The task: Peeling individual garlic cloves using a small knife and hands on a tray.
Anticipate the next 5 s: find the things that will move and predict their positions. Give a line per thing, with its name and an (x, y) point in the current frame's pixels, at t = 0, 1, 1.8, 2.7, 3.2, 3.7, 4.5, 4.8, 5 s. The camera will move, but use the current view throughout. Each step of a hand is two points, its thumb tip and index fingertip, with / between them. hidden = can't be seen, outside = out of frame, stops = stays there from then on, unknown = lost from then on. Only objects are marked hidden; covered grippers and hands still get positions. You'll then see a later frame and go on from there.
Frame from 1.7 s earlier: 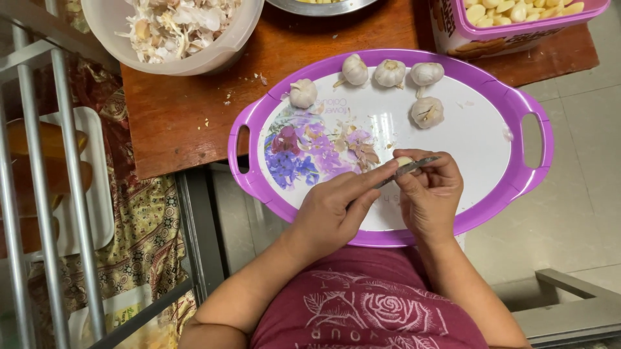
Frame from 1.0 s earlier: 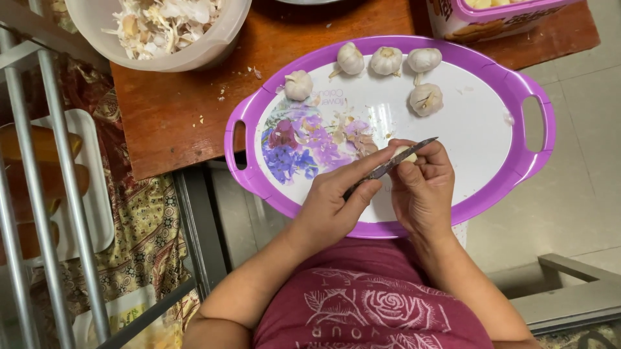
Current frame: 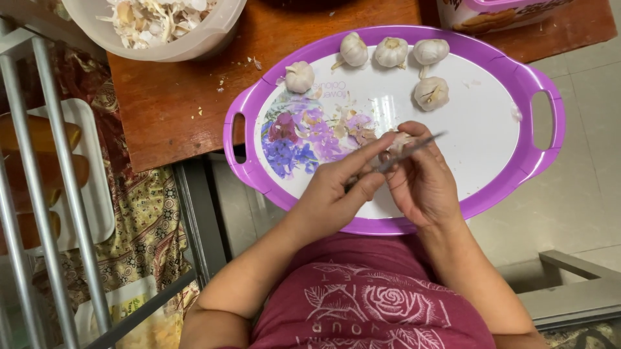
small paring knife: (390, 163) (386, 170) (385, 174) (388, 170) (393, 162) (393, 152) (385, 172) (383, 174) (377, 170)
garlic clove: (401, 143) (391, 151) (391, 152) (391, 152) (396, 149) (403, 150) (397, 153) (403, 153) (401, 160)
left hand: (382, 173)/(393, 131) (381, 181)/(390, 148) (377, 186)/(389, 153) (381, 180)/(392, 151) (385, 173)/(395, 147) (382, 168)/(390, 146) (381, 182)/(393, 147) (377, 183)/(394, 153) (374, 179)/(392, 152)
right hand: (409, 143)/(402, 127) (401, 143)/(394, 144) (401, 146)/(393, 147) (402, 148)/(398, 150) (402, 153)/(402, 152) (416, 137)/(413, 141) (402, 157)/(407, 145) (401, 162)/(408, 144) (400, 161)/(405, 143)

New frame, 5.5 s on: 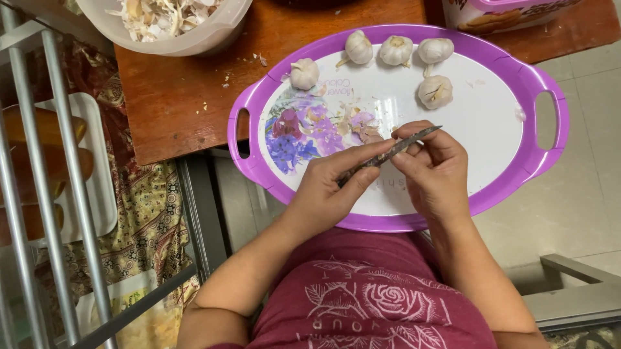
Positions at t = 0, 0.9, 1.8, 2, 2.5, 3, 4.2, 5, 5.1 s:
small paring knife: (380, 159) (335, 123) (389, 166) (393, 161) (385, 165) (383, 163) (373, 156) (381, 169) (383, 169)
left hand: (378, 168)/(393, 140) (331, 140)/(334, 109) (383, 173)/(400, 141) (373, 172)/(394, 150) (379, 177)/(390, 136) (374, 172)/(395, 144) (372, 171)/(380, 134) (375, 179)/(391, 151) (379, 179)/(392, 151)
right hand: (393, 155)/(403, 135) (396, 161)/(399, 125) (404, 154)/(395, 129) (404, 153)/(397, 129) (405, 155)/(395, 129) (402, 158)/(402, 131) (407, 156)/(401, 137) (399, 163)/(406, 141) (399, 164)/(404, 142)

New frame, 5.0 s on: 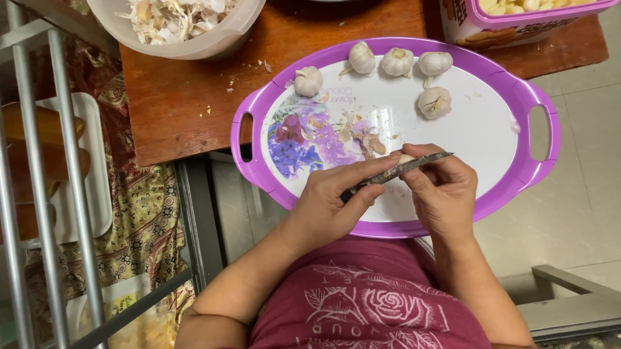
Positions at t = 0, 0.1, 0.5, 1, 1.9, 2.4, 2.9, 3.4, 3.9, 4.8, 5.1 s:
small paring knife: (388, 174) (390, 174) (381, 155) (392, 175) (392, 176) (393, 175) (390, 174) (400, 175) (394, 171) (383, 153) (394, 173)
left hand: (382, 184)/(398, 157) (386, 184)/(400, 157) (374, 171)/(385, 145) (388, 185)/(404, 154) (386, 187)/(401, 155) (381, 185)/(401, 161) (384, 186)/(396, 148) (390, 185)/(408, 155) (389, 180)/(407, 155) (375, 169)/(389, 141) (390, 185)/(406, 153)
right hand: (402, 170)/(409, 149) (402, 170)/(407, 149) (410, 165)/(409, 144) (412, 165)/(409, 142) (408, 167)/(410, 147) (408, 170)/(411, 147) (417, 166)/(417, 144) (416, 170)/(416, 149) (414, 166)/(413, 148) (411, 170)/(414, 142) (400, 167)/(413, 148)

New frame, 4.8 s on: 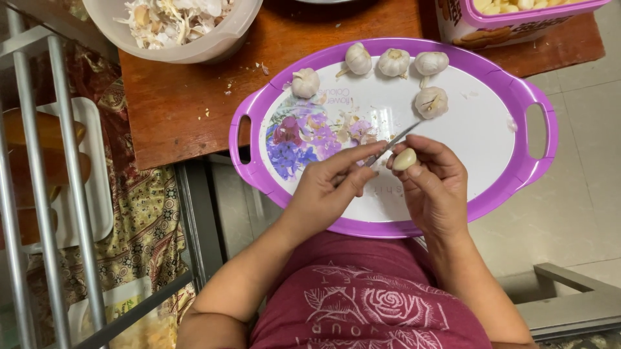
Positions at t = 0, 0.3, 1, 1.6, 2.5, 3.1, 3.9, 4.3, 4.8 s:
small paring knife: (379, 153) (389, 173) (388, 174) (390, 175) (388, 171) (379, 156) (380, 160) (391, 170) (383, 168)
left hand: (371, 169)/(384, 141) (386, 185)/(401, 152) (380, 181)/(393, 150) (384, 187)/(395, 152) (381, 183)/(391, 150) (370, 173)/(381, 146) (373, 174)/(386, 147) (386, 182)/(400, 149) (379, 177)/(388, 144)
right hand: (408, 169)/(410, 142) (397, 167)/(410, 147) (398, 168)/(409, 145) (413, 167)/(416, 139) (406, 166)/(421, 148) (402, 166)/(408, 150) (402, 168)/(399, 149) (397, 168)/(398, 143) (402, 163)/(396, 142)

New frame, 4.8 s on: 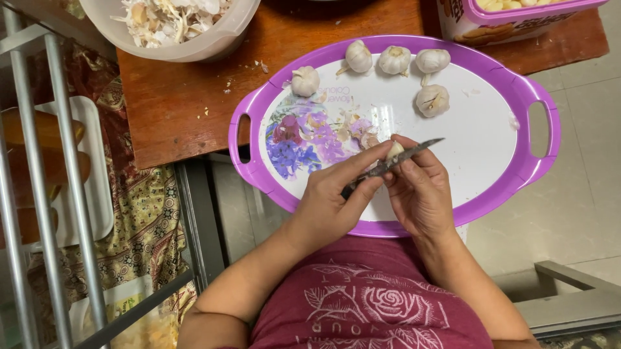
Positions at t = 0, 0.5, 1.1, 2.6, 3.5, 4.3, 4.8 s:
small paring knife: (383, 168) (398, 169) (385, 170) (375, 163) (366, 163) (378, 175) (373, 163)
garlic clove: (395, 151) (397, 151) (392, 155) (399, 164) (394, 172) (406, 166) (402, 163)
left hand: (380, 177)/(388, 143) (378, 184)/(396, 161) (378, 181)/(387, 144) (366, 175)/(380, 149) (363, 174)/(380, 147) (370, 189)/(384, 159) (367, 177)/(380, 150)
right hand: (403, 162)/(396, 141) (402, 166)/(399, 141) (397, 167)/(396, 143) (412, 158)/(396, 146) (406, 163)/(386, 154) (414, 167)/(407, 130) (405, 175)/(425, 117)

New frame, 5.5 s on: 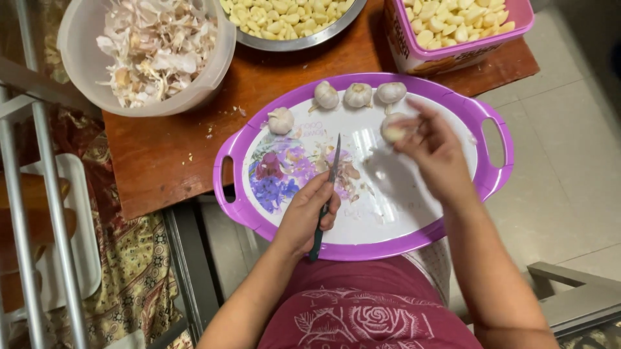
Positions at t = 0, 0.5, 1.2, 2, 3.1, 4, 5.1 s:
small paring knife: (328, 194) (326, 191) (332, 192) (334, 196) (353, 187) (347, 196) (337, 202)
whole garlic bulb: (393, 125) (393, 125) (392, 136) (405, 130) (391, 155) (382, 160) (381, 152)
left hand: (327, 185)/(338, 171) (327, 184)/(335, 177) (342, 195)/(345, 177) (335, 209)/(335, 183) (337, 206)/(353, 192) (336, 209)/(349, 194) (335, 208)/(348, 193)
right hand: (395, 144)/(411, 96) (423, 112)/(431, 86) (384, 149)/(390, 120) (409, 134)/(403, 103) (409, 143)/(388, 136) (401, 135)/(380, 142) (401, 140)/(388, 133)

